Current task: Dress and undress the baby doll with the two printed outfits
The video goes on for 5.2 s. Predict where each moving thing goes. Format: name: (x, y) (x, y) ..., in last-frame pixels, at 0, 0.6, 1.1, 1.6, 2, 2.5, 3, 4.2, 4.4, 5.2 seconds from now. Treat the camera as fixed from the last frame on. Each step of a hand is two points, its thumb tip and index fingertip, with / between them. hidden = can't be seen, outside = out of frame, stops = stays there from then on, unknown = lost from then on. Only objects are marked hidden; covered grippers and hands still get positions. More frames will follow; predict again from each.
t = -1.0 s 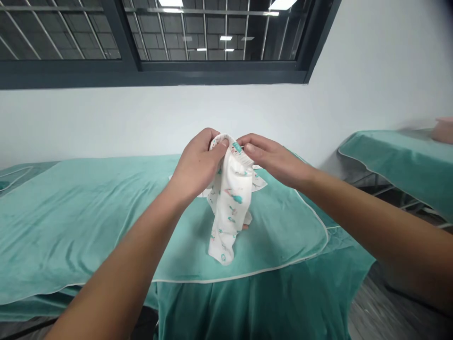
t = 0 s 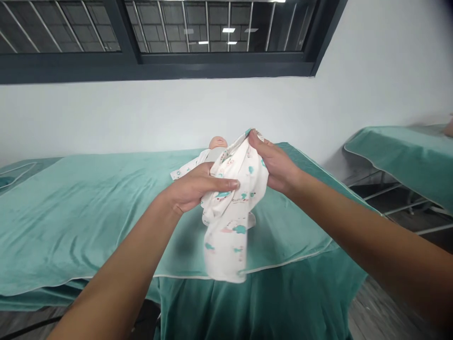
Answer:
white printed baby pants: (234, 198) (237, 192) (233, 192) (236, 178) (230, 218) (237, 235) (240, 224) (226, 191) (230, 191) (231, 192)
left hand: (239, 183)/(242, 173) (234, 164)/(240, 167) (237, 174)/(241, 170) (229, 135)/(248, 149) (246, 192)/(245, 195) (250, 212)/(249, 215) (259, 209)/(259, 198) (228, 177)/(224, 182) (234, 180)/(231, 182) (225, 164)/(231, 173)
right hand: (251, 128)/(234, 150) (241, 130)/(228, 147) (239, 158)/(226, 164) (255, 132)/(226, 145) (249, 197)/(239, 194) (251, 213)/(254, 218) (256, 200)/(257, 201) (232, 176)/(231, 178) (237, 171)/(236, 174) (230, 177)/(229, 178)

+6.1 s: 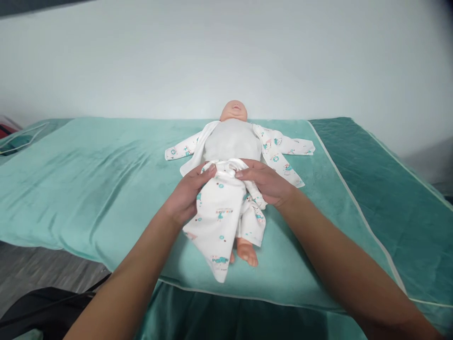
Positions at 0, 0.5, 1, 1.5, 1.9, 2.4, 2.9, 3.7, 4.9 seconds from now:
white printed baby pants: (226, 210) (230, 213) (225, 212) (228, 215) (237, 232) (246, 248) (247, 259) (233, 247) (228, 213)
left hand: (222, 169)/(226, 171) (229, 186)/(229, 181) (215, 172)/(223, 182) (218, 176)/(225, 179) (224, 205)/(223, 202) (238, 264)/(219, 236) (229, 287)/(217, 271) (208, 251)/(205, 230) (186, 187)/(195, 189)
right hand: (233, 177)/(226, 173) (228, 167)/(222, 165) (224, 193)/(216, 182) (222, 196)/(211, 185) (225, 200)/(223, 196) (236, 213)/(225, 215) (234, 224)/(234, 227) (227, 218)/(225, 218) (222, 192)/(223, 190)

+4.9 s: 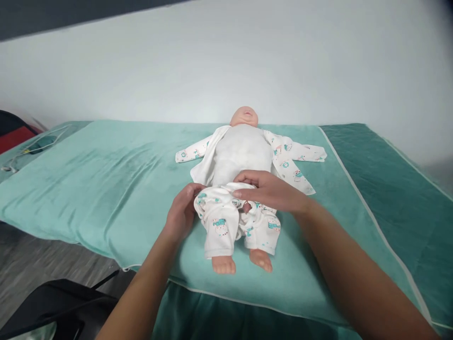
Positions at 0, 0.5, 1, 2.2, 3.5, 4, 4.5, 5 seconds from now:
white printed baby pants: (237, 217) (237, 218) (237, 218) (238, 219) (241, 204) (242, 201) (242, 198) (241, 196)
white printed baby shirt: (207, 158) (210, 153) (201, 154) (195, 148) stops
left hand: (197, 190)/(205, 192) (206, 156)/(204, 154) (192, 147)/(191, 153) (210, 209)/(207, 207) (213, 160)/(219, 151) (217, 150)/(217, 150) (223, 153)/(228, 153) (221, 152)/(228, 147)
right hand: (233, 197)/(234, 194) (253, 170)/(255, 171) (273, 159)/(276, 151) (268, 166)/(272, 171) (268, 165)/(261, 157) (270, 155)/(273, 153) (257, 160)/(257, 155) (264, 162)/(260, 150)

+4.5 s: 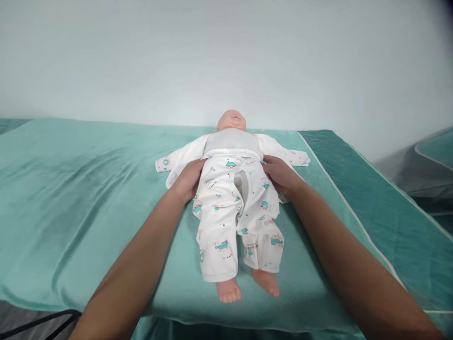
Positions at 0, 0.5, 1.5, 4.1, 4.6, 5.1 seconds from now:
white printed baby pants: (237, 210) (236, 208) (234, 209) (228, 207) (229, 208) (233, 207)
right hand: (253, 169)/(251, 163) (260, 170)/(254, 158) (249, 170)/(247, 167) (243, 176)/(238, 167) (244, 174)/(240, 163) (256, 165)/(257, 163)

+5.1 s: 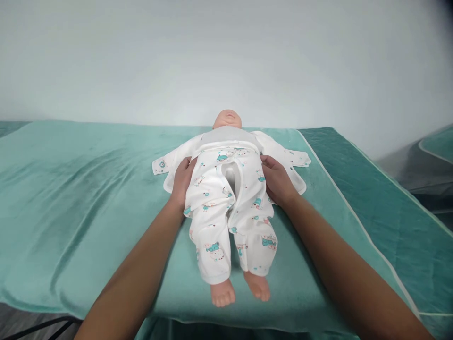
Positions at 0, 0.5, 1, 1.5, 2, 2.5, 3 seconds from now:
white printed baby pants: (230, 208) (231, 208) (233, 204) (232, 197) (233, 197) (232, 193) (231, 193)
right hand: (253, 165)/(254, 163) (256, 156)/(254, 157) (250, 149)/(253, 154) (243, 141)/(249, 146) (242, 138)/(245, 142) (244, 144)/(236, 137) (256, 157)/(250, 157)

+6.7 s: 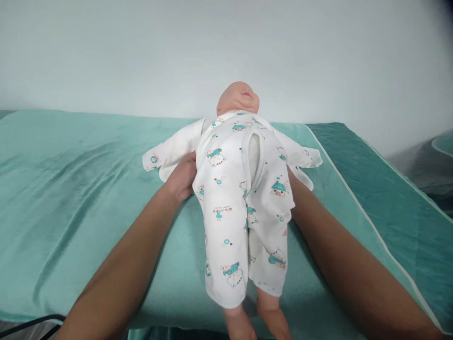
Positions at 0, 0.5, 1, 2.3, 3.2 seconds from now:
white printed baby pants: (245, 200) (239, 199) (237, 195) (235, 194) (233, 201)
baby doll: (243, 173) (239, 172) (236, 173) (235, 174) (233, 180)
white printed baby shirt: (178, 148) (179, 152) (177, 152) (174, 169) (174, 169)
left hand: (213, 161)/(215, 155) (208, 153)/(212, 155) (208, 161)/(208, 162) (220, 209)/(222, 191) (191, 211)/(191, 222)

